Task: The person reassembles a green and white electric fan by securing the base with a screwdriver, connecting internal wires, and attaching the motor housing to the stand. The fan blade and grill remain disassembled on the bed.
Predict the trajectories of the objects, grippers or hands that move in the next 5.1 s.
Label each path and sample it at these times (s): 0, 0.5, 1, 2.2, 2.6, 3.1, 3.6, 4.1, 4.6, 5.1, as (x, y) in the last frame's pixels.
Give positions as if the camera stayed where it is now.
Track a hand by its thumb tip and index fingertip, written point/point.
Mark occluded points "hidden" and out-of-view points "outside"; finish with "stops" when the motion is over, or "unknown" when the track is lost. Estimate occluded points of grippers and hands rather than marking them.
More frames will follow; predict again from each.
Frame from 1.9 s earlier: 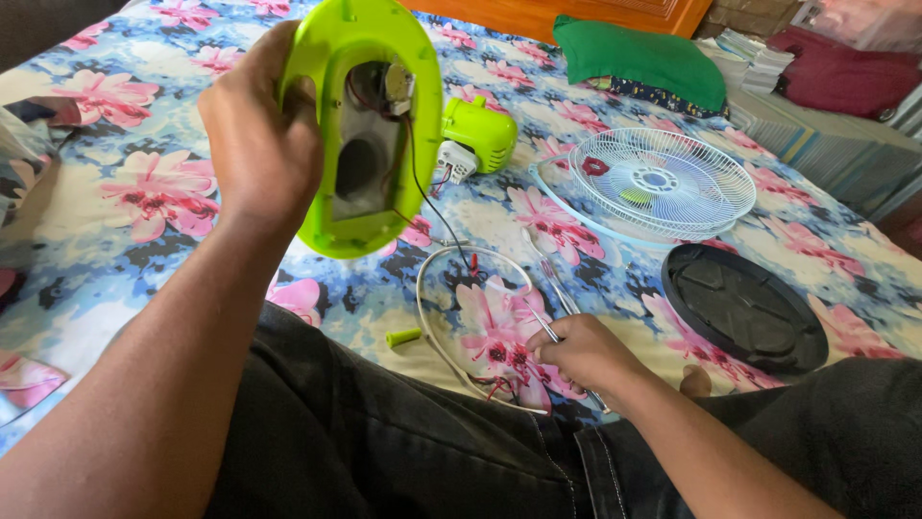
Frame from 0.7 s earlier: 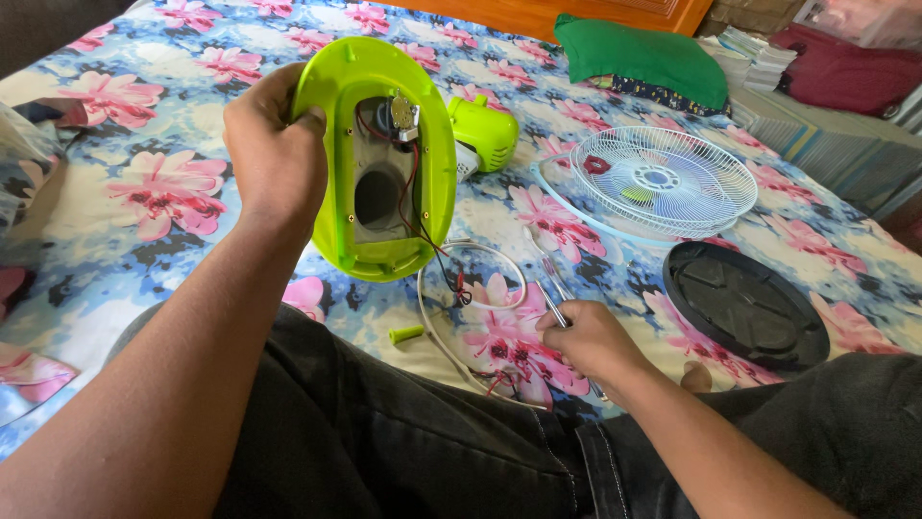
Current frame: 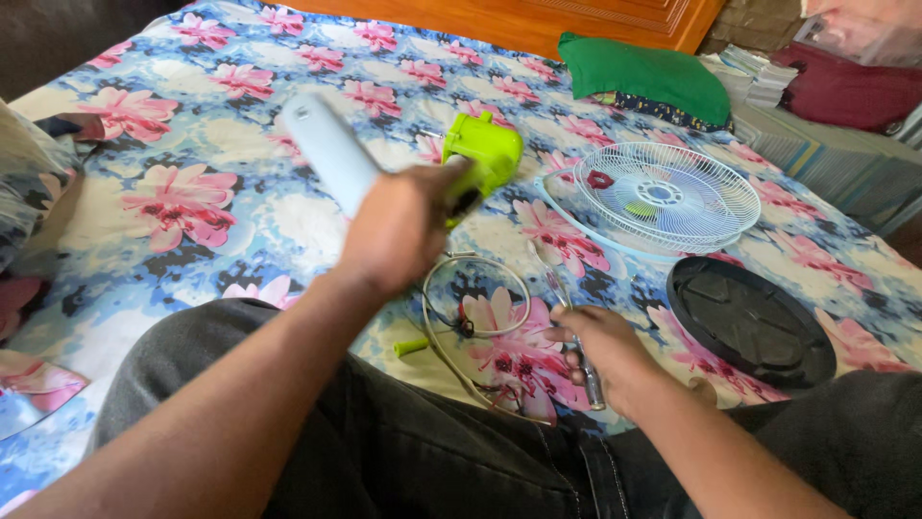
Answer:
green fan base with white stand: (377, 195) (463, 288) (458, 311) (479, 314) (648, 132) (693, 94) (717, 99) (774, 98) (743, 107) (652, 162)
clear-handled screwdriver: (581, 356) (594, 354) (592, 342) (599, 335) (724, 308) (740, 312) (739, 315) (781, 304) (773, 307) (736, 322)
white power cable: (473, 310) (473, 310) (473, 310) (473, 310) (473, 310) (473, 310) (471, 295) (529, 320) (514, 285) (545, 369)
left hand: (435, 209)/(465, 160) (542, 364)/(565, 340) (515, 265)/(513, 217) (540, 266)/(557, 231) (428, 194)/(433, 199) (599, 337)/(562, 255) (589, 326)/(571, 280) (544, 292)/(546, 247) (515, 217)/(518, 242) (558, 330)/(549, 344)
right hand: (558, 314)/(554, 322) (577, 295)/(567, 316) (558, 292)/(555, 305) (574, 294)/(578, 301) (733, 226)/(724, 239) (746, 213)/(717, 201) (758, 198)/(726, 198) (819, 195)/(791, 189) (801, 212)/(769, 198) (750, 239)/(713, 229)

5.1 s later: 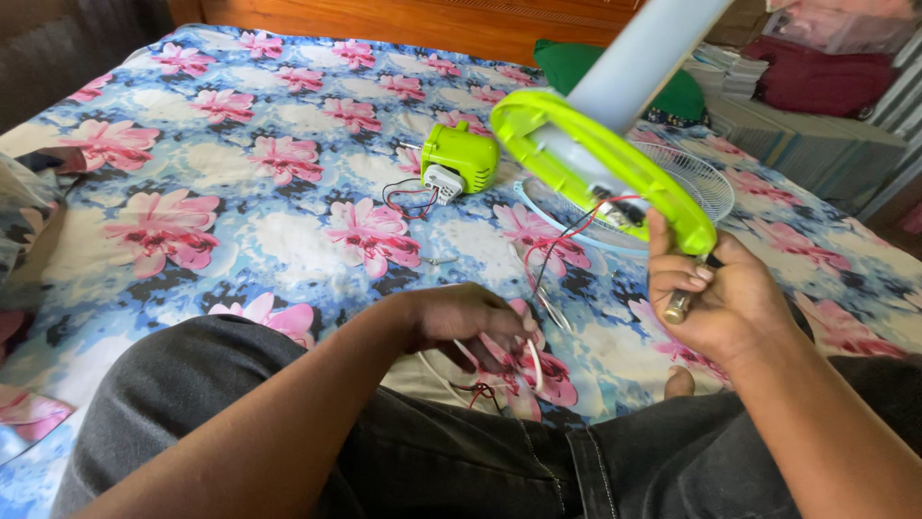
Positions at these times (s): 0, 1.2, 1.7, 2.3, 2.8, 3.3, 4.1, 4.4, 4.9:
green fan base with white stand: (605, 156) (580, 210) (492, 218) (373, 128) (399, 119) (413, 113) (470, 327) (466, 310) (459, 277)
clear-handled screwdriver: (681, 300) (655, 297) (579, 331) (596, 379) (585, 381) stops
white power cable: (497, 353) (507, 323) (474, 327) (474, 327) (466, 291) (602, 146) (496, 192) (481, 210) hidden
left hand: (526, 321)/(522, 336) (505, 370)/(501, 379) (439, 178)/(479, 197) (276, 133)/(320, 118) (279, 129)/(351, 107) (281, 119)/(360, 100) (416, 207)/(463, 234) (426, 215)/(464, 247) (426, 209)/(464, 234)
right hand: (700, 222)/(665, 216) (675, 241)/(636, 242) (580, 255)/(575, 262) (563, 333)/(574, 322) (534, 302)/(522, 304) (701, 95)/(717, 56) (541, 253)/(540, 237) (532, 276)/(533, 271) (537, 154)/(540, 168)

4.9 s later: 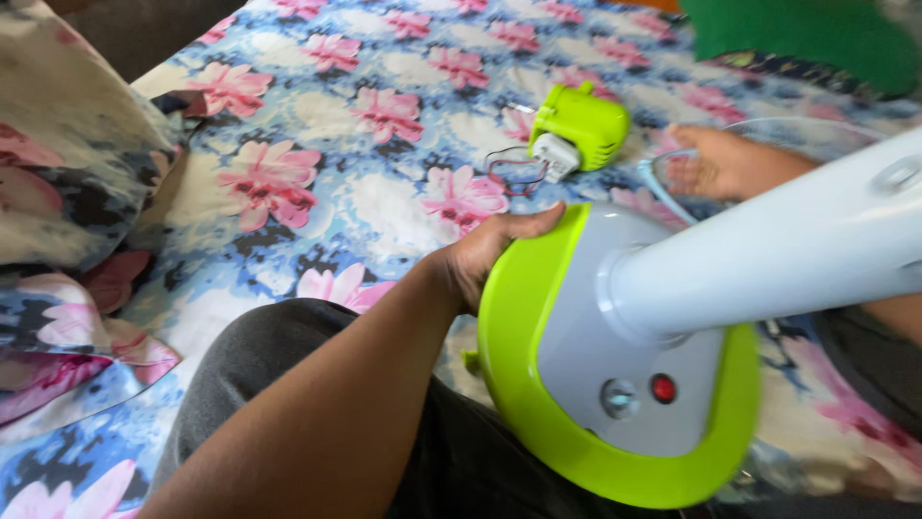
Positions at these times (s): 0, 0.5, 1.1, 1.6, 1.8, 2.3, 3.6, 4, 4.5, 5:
green fan base with white stand: (627, 334) (622, 293) (593, 338) (565, 334) (632, 341) stops
green fan motor housing: (579, 130) (556, 120) (849, 25) outside hidden outside outside outside outside outside
left hand: (556, 207)/(597, 242) (535, 180)/(572, 212) (535, 231)/(561, 272) (514, 266)/(484, 261) (579, 224)/(563, 190) outside (770, 440)/(729, 419) (732, 153)/(699, 156) (721, 183)/(700, 175) (720, 185)/(700, 173)
right hand: (680, 134)/(676, 151) (601, 172)/(585, 112) outside/(834, 23) outside outside outside outside outside outside outside

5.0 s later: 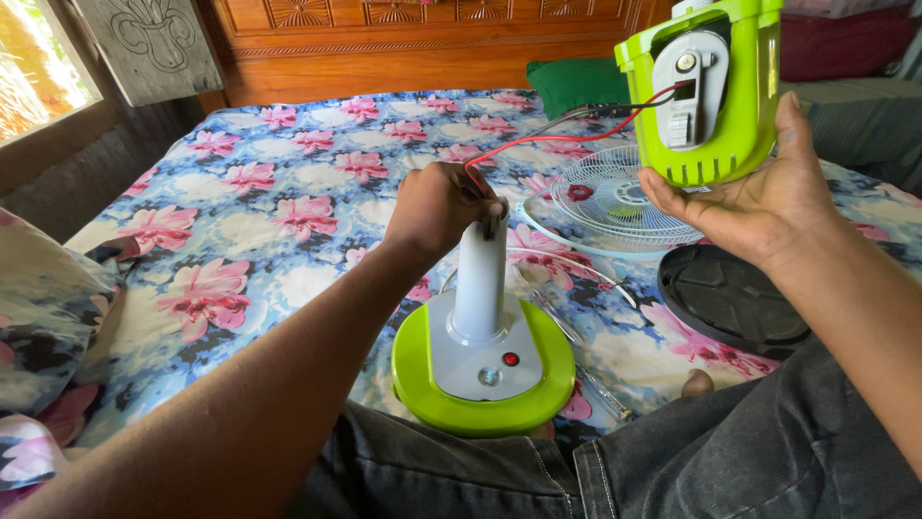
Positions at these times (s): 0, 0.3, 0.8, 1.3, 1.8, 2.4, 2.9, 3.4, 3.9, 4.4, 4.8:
left hand: (498, 208)/(486, 204) (498, 218)/(482, 209) (498, 228)/(486, 223) (486, 208)/(478, 210) (481, 203)/(475, 197) (493, 208)/(485, 200) (490, 212)/(478, 207) (486, 218)/(479, 211) (486, 221)/(482, 212) (485, 222)/(479, 213) (485, 242)/(488, 217)

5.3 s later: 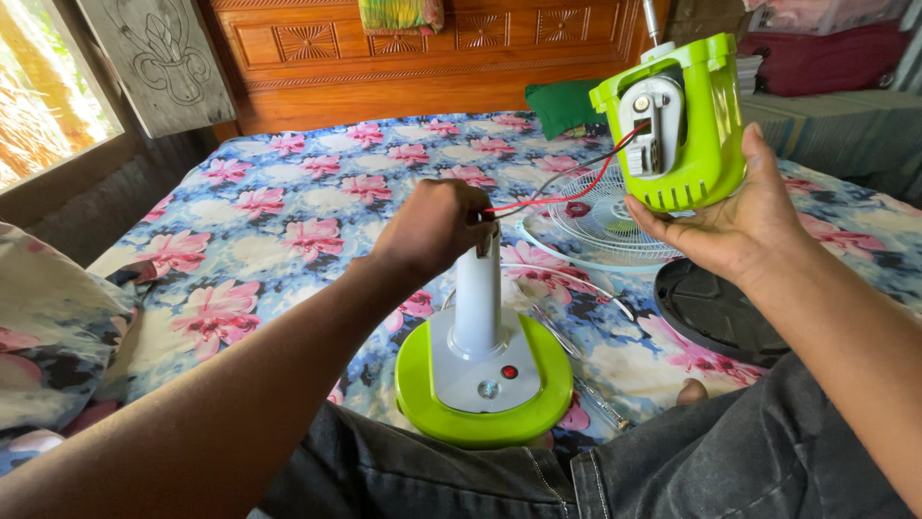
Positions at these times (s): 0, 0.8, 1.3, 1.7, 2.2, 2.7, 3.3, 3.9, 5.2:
green fan motor housing: (673, 127) (660, 135) (653, 139) (649, 138) (623, 101) (635, 107) (637, 120) (621, 137) (579, 164)
left hand: (488, 230)/(484, 225) (493, 228)/(492, 229) (561, 246)/(545, 194) (536, 223)/(541, 208) (497, 190)/(493, 184) (517, 195)/(508, 195) (506, 233)/(510, 225) (489, 217)/(492, 205) (495, 247)/(496, 235)
right hand: (756, 125)/(676, 132) (740, 129)/(673, 143) (734, 133)/(670, 149) (731, 132)/(667, 147) (702, 89)/(644, 105) (718, 97)/(655, 112) (718, 111)/(655, 125) (698, 126)/(639, 140) (636, 161)/(614, 158)

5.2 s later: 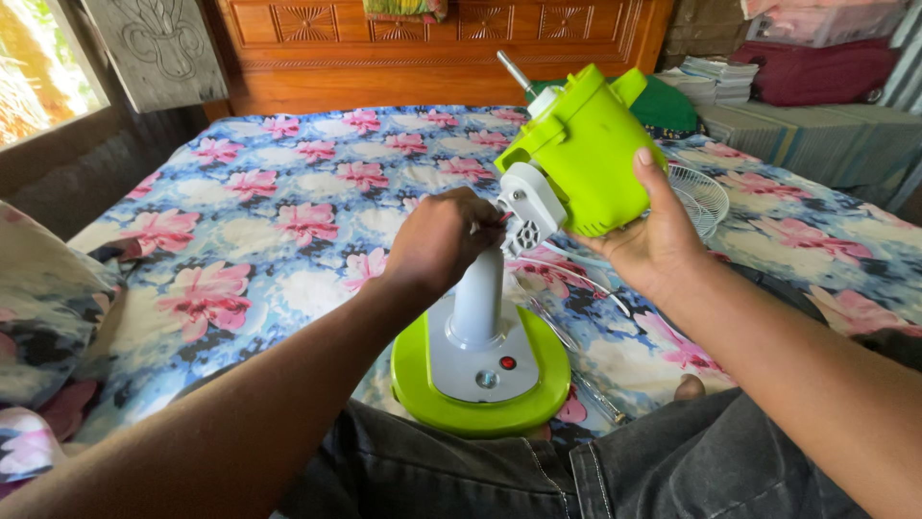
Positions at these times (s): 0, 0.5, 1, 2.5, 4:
green fan motor housing: (583, 156) (532, 120) (507, 111) (503, 111) (484, 131)
left hand: (497, 235)/(498, 223) (498, 233)/(476, 182) (461, 180)/(464, 167) (463, 253)/(440, 185) (476, 237)/(444, 203)
right hand: (642, 155)/(617, 152) (600, 97)/(576, 59) (569, 46)/(520, 52) (461, 35)/(440, 50) (439, 56)/(424, 70)

